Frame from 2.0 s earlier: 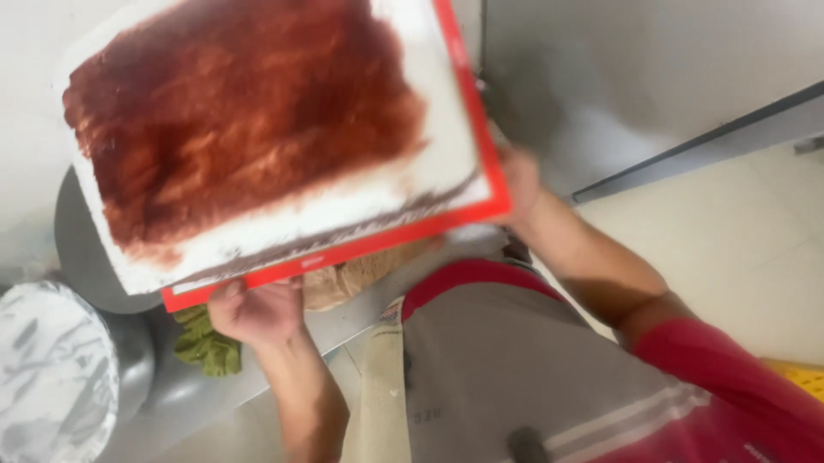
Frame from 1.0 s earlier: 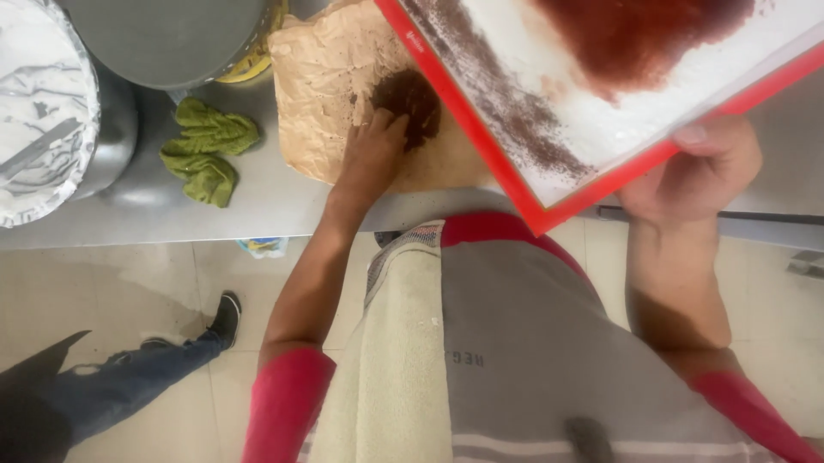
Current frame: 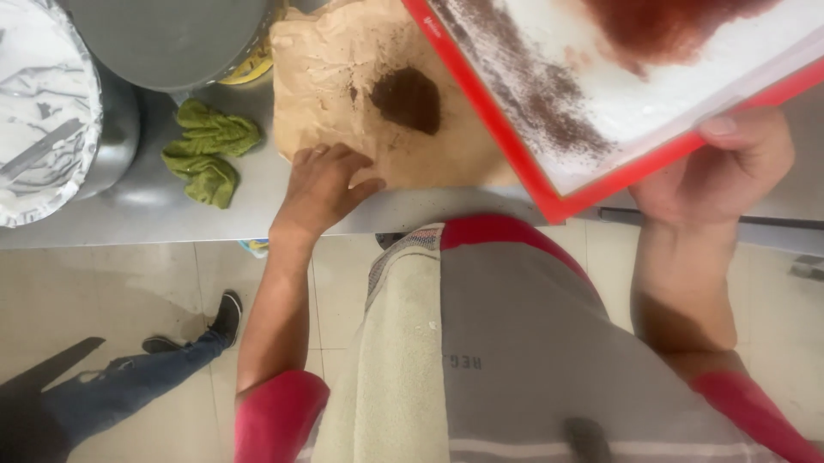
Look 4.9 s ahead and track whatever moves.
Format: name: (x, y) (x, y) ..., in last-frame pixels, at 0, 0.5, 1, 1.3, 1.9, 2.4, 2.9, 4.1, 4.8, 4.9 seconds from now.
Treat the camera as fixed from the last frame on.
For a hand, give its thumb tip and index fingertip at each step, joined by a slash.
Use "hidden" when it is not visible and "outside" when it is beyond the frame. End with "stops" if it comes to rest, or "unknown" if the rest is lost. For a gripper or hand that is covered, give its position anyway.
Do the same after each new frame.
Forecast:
rectangular frosted cake on red-edged board: (644, 15) outside (579, 28) (553, 38) (593, 27) (600, 30) (608, 43) (640, 64) (619, 53) (611, 49)
crumpled brown paper sheet: (390, 100) (374, 76) stops
left hand: (372, 174)/(369, 158) (418, 110)/(415, 92) (369, 115)/(371, 104) (366, 127)/(367, 99) (504, 99)/(537, 54) (551, 66)/(587, 22) (649, 17)/outside (699, 27)/outside (568, 92)/(592, 75) (558, 94)/(566, 87)
right hand: (718, 120)/(702, 46) (736, 113)/(711, 37) (650, 140)/(614, 112) (583, 124)/(528, 95) (563, 121)/(523, 70) (563, 124)/(531, 71) (543, 138)/(509, 107) (532, 143)/(499, 112) (553, 142)/(523, 88) (558, 139)/(527, 82)

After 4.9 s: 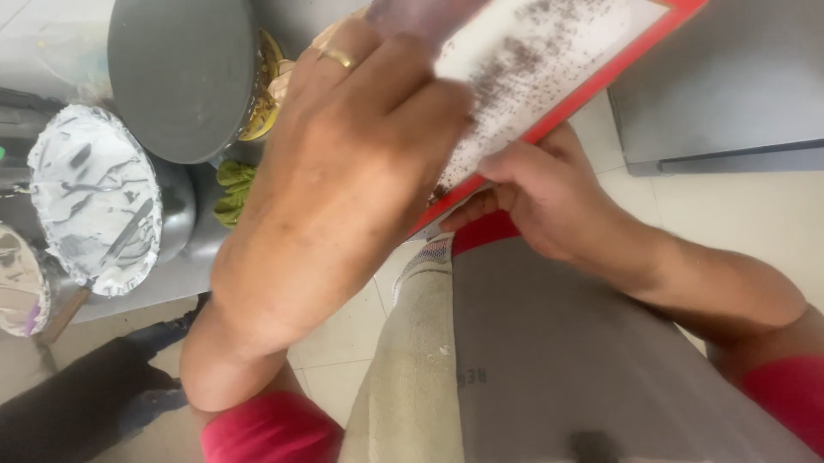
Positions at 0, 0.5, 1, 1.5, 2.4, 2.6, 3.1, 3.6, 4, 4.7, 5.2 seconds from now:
rectangular frosted cake on red-edged board: (515, 58) (458, 56) (461, 44) (474, 41) (527, 33) (534, 39) (567, 50) (562, 35) (476, 42) (446, 0) outside
left hand: (435, 134)/(433, 130) (349, 121)/(352, 109) (394, 135)/(386, 111) (313, 150)/(302, 130) (466, 82)/(500, 45) (500, 43)/outside outside (519, 80)/(555, 44) (331, 156)/(329, 143) (387, 180)/(388, 112) (360, 200)/(361, 143)
right hand: (489, 155)/(449, 108) (533, 112)/(484, 72) (531, 105)/(488, 82) (516, 100)/(462, 70) (504, 128)/(468, 87) (498, 145)/(460, 118) (491, 149)/(452, 112) (485, 144)/(447, 125) (496, 150)/(464, 120) (485, 137)/(463, 117) outside

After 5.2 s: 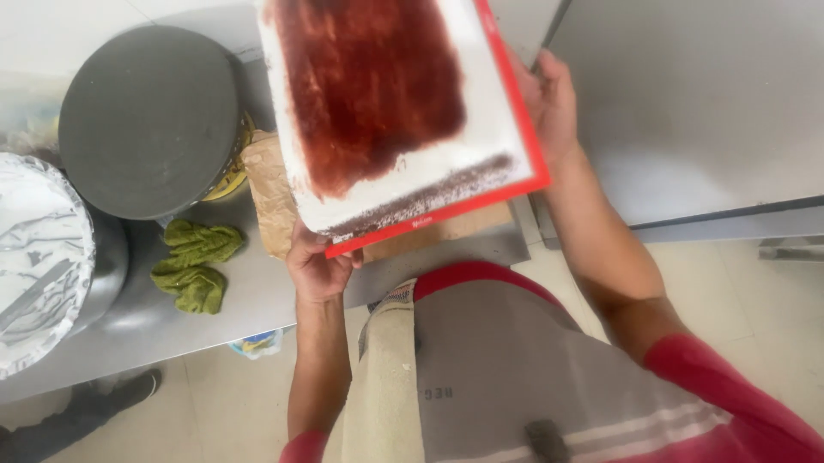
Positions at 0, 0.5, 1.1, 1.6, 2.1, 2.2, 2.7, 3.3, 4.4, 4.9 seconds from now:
rectangular frosted cake on red-edged board: (386, 84) (416, 127) (487, 100) (488, 101) (485, 115) (479, 114) (493, 91) (485, 99) (466, 117) (460, 113)
crumpled brown paper sheet: (277, 199) (277, 199) (277, 199) (277, 199) (315, 207) (321, 207) (326, 209) (335, 107) stops
left hand: (322, 239)/(330, 190) (318, 239)/(341, 192) (341, 231)/(339, 216) (355, 222)/(364, 208) (358, 269)/(356, 249) (354, 265)/(357, 255) (345, 240)/(346, 236) (371, 228)/(354, 203) (314, 213)/(313, 197) (385, 183)/(389, 155)
right hand: (539, 61)/(483, 47) (518, 126)/(481, 124) (537, 163)/(512, 141) (538, 160)/(516, 136) (554, 150)/(520, 110) (558, 147)/(519, 102) (590, 130)/(556, 85) (583, 127)/(549, 94) (498, 154)/(463, 137) (489, 152)/(456, 126)

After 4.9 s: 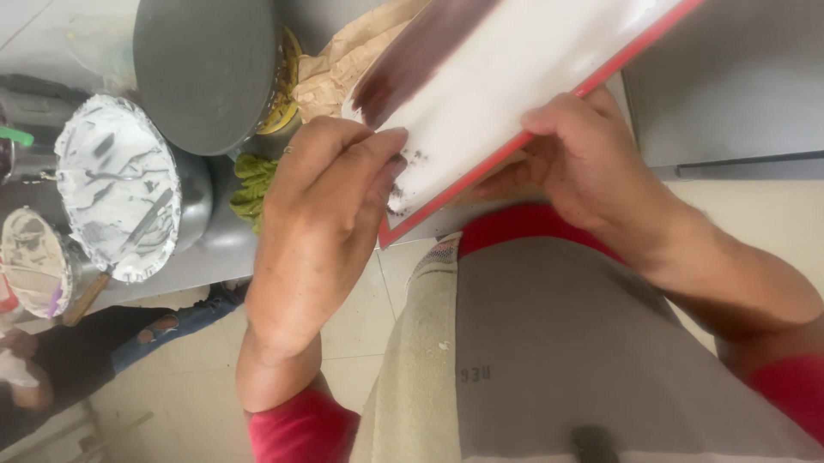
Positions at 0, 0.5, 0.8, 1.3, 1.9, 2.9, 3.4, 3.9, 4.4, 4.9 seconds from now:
rectangular frosted cake on red-edged board: (496, 58) (502, 54) (501, 57) (522, 53) (535, 50) (476, 61) (497, 69) (510, 63) (525, 62) (539, 73)
left hand: (395, 172)/(394, 140) (398, 164)/(397, 134) (404, 157)/(406, 129) (492, 71)/(501, 41) (513, 62)/(524, 35) (347, 123)/(369, 124) (385, 129)/(397, 128) (449, 150)/(453, 132) (364, 165)/(366, 154) (457, 155)/(462, 129)
right hand: (534, 109)/(493, 74) (537, 104)/(496, 67) (539, 105)/(495, 74) (535, 119)/(514, 67) (534, 121)/(520, 67) (563, 108)/(519, 74) (607, 89)/(562, 54) (613, 110)/(578, 141) (567, 123)/(526, 111) (539, 144)/(506, 108)

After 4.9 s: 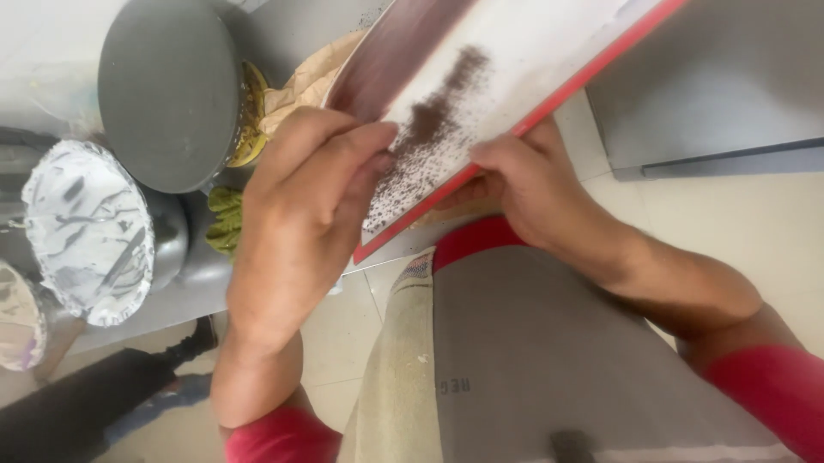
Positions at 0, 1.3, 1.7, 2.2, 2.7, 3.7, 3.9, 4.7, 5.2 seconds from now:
rectangular frosted cake on red-edged board: (470, 71) (503, 64) (496, 64) (498, 71) (475, 68) (465, 87) (454, 98) (429, 83) (432, 83)
left hand: (387, 158)/(384, 133) outside unknown
right hand: (480, 140)/(446, 108) (457, 182)/(452, 128) (449, 186)/(432, 148) (449, 191)/(430, 155) (452, 179)/(429, 165) (464, 166)/(443, 150) (495, 131)/(485, 84) (491, 116)/(451, 86) (492, 106)/(453, 87)

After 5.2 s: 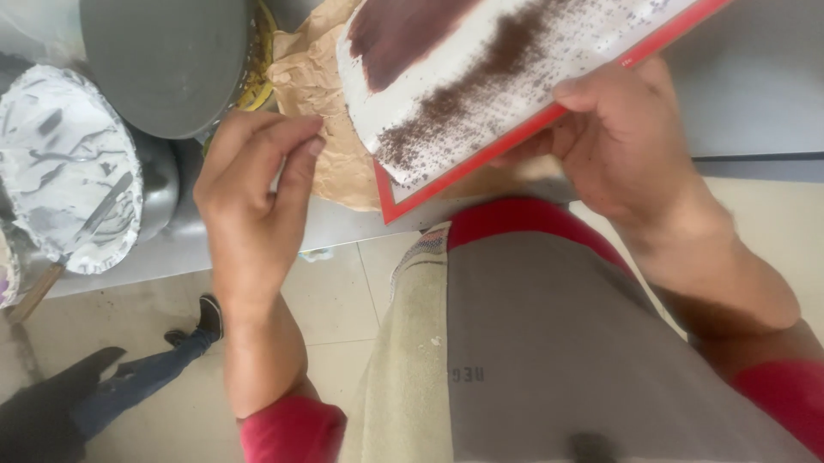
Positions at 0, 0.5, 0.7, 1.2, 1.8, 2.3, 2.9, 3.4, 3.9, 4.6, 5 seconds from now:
rectangular frosted cake on red-edged board: (502, 45) (499, 52) (515, 43) (542, 51) (559, 57) (540, 55) (461, 25) outside outside outside (445, 9)
left hand: (316, 144)/(309, 132) (406, 157)/(417, 126) (462, 122)/(474, 100) (574, 19)/outside outside outside (353, 165)/(339, 135) (380, 155)/(375, 131) (401, 125)/(397, 110) (398, 151)/(416, 126) (397, 200)/(400, 129)
right hand: (572, 82)/(525, 52) (561, 95)/(520, 74) (547, 108)/(518, 54) (496, 152)/(460, 120) (484, 162)/(452, 140) (486, 156)/(481, 111) (507, 118)/(499, 126) (593, 76)/(583, 9) (612, 57)/outside (579, 53)/(561, 15) (555, 78)/(515, 40)

